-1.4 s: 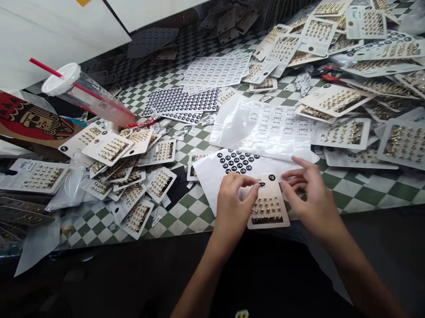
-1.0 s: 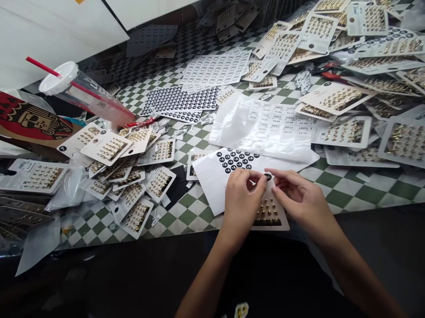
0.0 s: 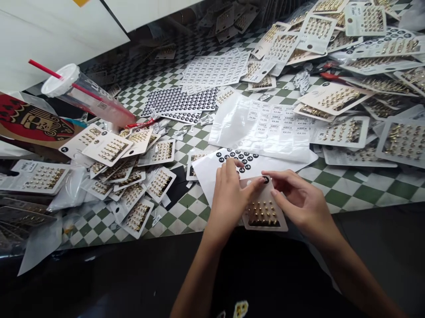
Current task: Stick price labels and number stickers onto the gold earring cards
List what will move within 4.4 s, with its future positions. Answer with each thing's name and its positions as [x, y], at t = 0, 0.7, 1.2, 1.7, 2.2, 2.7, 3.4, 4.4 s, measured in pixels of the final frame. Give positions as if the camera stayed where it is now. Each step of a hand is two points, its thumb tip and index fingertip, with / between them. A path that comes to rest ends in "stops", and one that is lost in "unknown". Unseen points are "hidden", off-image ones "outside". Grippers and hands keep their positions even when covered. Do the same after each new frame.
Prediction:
gold earring card: [265, 207] [238, 205] [144, 174] [69, 149] stops
gold earring card: [314, 111] [314, 111] [314, 111] [312, 110] [292, 110] [262, 171] [258, 187] [258, 187]
white price label sheet: [261, 126] [261, 126] [261, 126] [259, 128] [243, 126] [243, 126] [254, 117] [258, 119]
left hand: [259, 178]/[246, 171] [200, 188]/[202, 194] unknown
right hand: [271, 188]/[262, 174] [220, 180]/[215, 182] [321, 142]/[319, 165] [309, 119]/[314, 101] [325, 97]/[324, 101] [290, 133]/[288, 140] [258, 112]/[259, 96] [260, 117]/[262, 104]

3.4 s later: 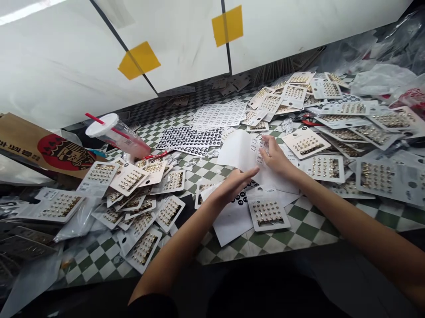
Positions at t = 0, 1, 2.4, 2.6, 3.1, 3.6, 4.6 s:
white price label sheet: [256, 160] [259, 161] [258, 164] [256, 163] [253, 163] [252, 165] [255, 175]
right hand: [257, 150]/[257, 138] [260, 157]/[260, 146] [259, 161]/[261, 158] [260, 157]/[261, 156] [252, 162]/[256, 156] [261, 154]/[264, 154] [253, 188]/[254, 184]

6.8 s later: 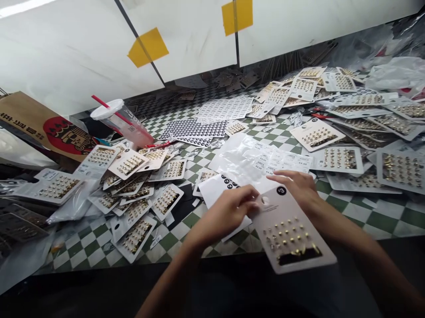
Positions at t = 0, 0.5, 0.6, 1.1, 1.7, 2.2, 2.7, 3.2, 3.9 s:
gold earring card: [292, 230] [283, 230] [283, 230] [283, 230] [283, 230] [278, 230] [274, 234] [273, 236] [267, 275]
sheet of round black number stickers: [222, 192] [222, 192] [231, 201] [234, 204] [237, 193] stops
left hand: [256, 203]/[260, 206] [216, 182]/[212, 182] [219, 179]/[215, 181] [225, 179]/[224, 172] [245, 187]/[246, 193] [262, 205]/[262, 211] [268, 206]/[268, 212] [270, 208]/[268, 216] [236, 218]/[245, 225]
right hand: [278, 200]/[269, 180] [256, 185]/[249, 167] [242, 183]/[236, 173] [236, 173]/[235, 177] [270, 197]/[270, 192] [273, 217]/[267, 205] [276, 226]/[265, 210] [278, 231]/[263, 216] [249, 224]/[237, 227]

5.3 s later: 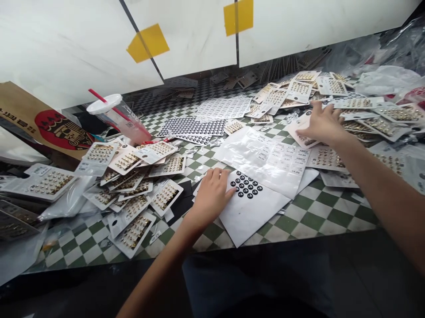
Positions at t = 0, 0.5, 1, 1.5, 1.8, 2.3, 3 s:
gold earring card: hidden [289, 180] [283, 176] [283, 176] [285, 176] [274, 201] [265, 208]
sheet of round black number stickers: [248, 200] [249, 204] [251, 212] [250, 205] stops
left hand: [234, 187]/[230, 174] [239, 190]/[235, 179] [236, 197]/[236, 174] [243, 193]/[244, 196] [241, 190]/[243, 191] [263, 188]/[265, 190] [258, 187]/[258, 189]

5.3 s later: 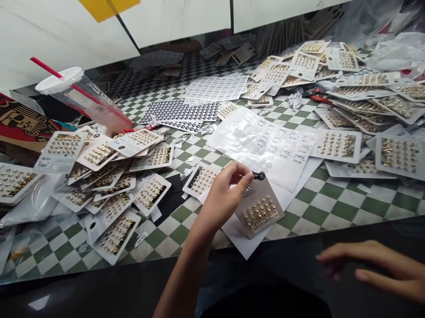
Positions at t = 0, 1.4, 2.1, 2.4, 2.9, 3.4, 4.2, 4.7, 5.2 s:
gold earring card: [258, 206] [257, 211] [289, 252] [279, 214] [282, 211] [282, 211] [282, 211] [282, 211] [274, 215]
left hand: [253, 174]/[252, 179] [253, 178]/[251, 182] [250, 196]/[262, 205] [259, 180]/[261, 178] [253, 151]/[265, 142] [256, 146]/[261, 143] [267, 168]/[269, 166] [268, 192]/[265, 198] [264, 193]/[265, 201]
right hand: [351, 241]/[329, 249] [256, 194]/[247, 185] [255, 190]/[250, 202] [275, 156]/[278, 128] [252, 154]/[259, 126] [255, 154]/[258, 126] [280, 164]/[284, 170] [290, 189]/[292, 169] [278, 203]/[264, 188]

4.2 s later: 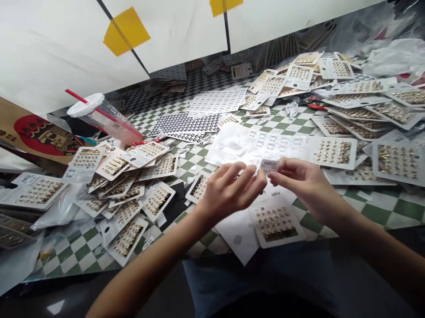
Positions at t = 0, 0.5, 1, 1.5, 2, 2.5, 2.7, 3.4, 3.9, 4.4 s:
gold earring card: [276, 220] [276, 220] [269, 223] [271, 227] [258, 270] [138, 162] [144, 163] stops
gold earring card: [199, 188] [199, 188] [199, 188] [199, 188] [199, 188] [199, 188] [206, 188] [179, 176] [247, 193] [247, 214]
white price label sheet: [259, 150] [259, 150] [259, 150] [259, 150] [259, 150] [259, 150] [259, 150] [259, 150] [259, 150] [255, 158]
left hand: [260, 178]/[263, 175] [262, 200]/[260, 206] [259, 201]/[260, 209] [267, 208]/[266, 216] [243, 228]/[261, 222] [135, 175]/[123, 171] [194, 189]/[190, 190] [159, 177]/[157, 183] [226, 217]/[229, 212] [226, 146]/[215, 141]
right hand: [269, 174]/[275, 179] [284, 197]/[288, 177] [271, 211]/[260, 197] [274, 207]/[267, 211] [252, 211]/[249, 225] [252, 221]/[239, 203] [249, 225]/[236, 205] [246, 228]/[229, 208] [256, 197]/[244, 188] [267, 166]/[268, 143]

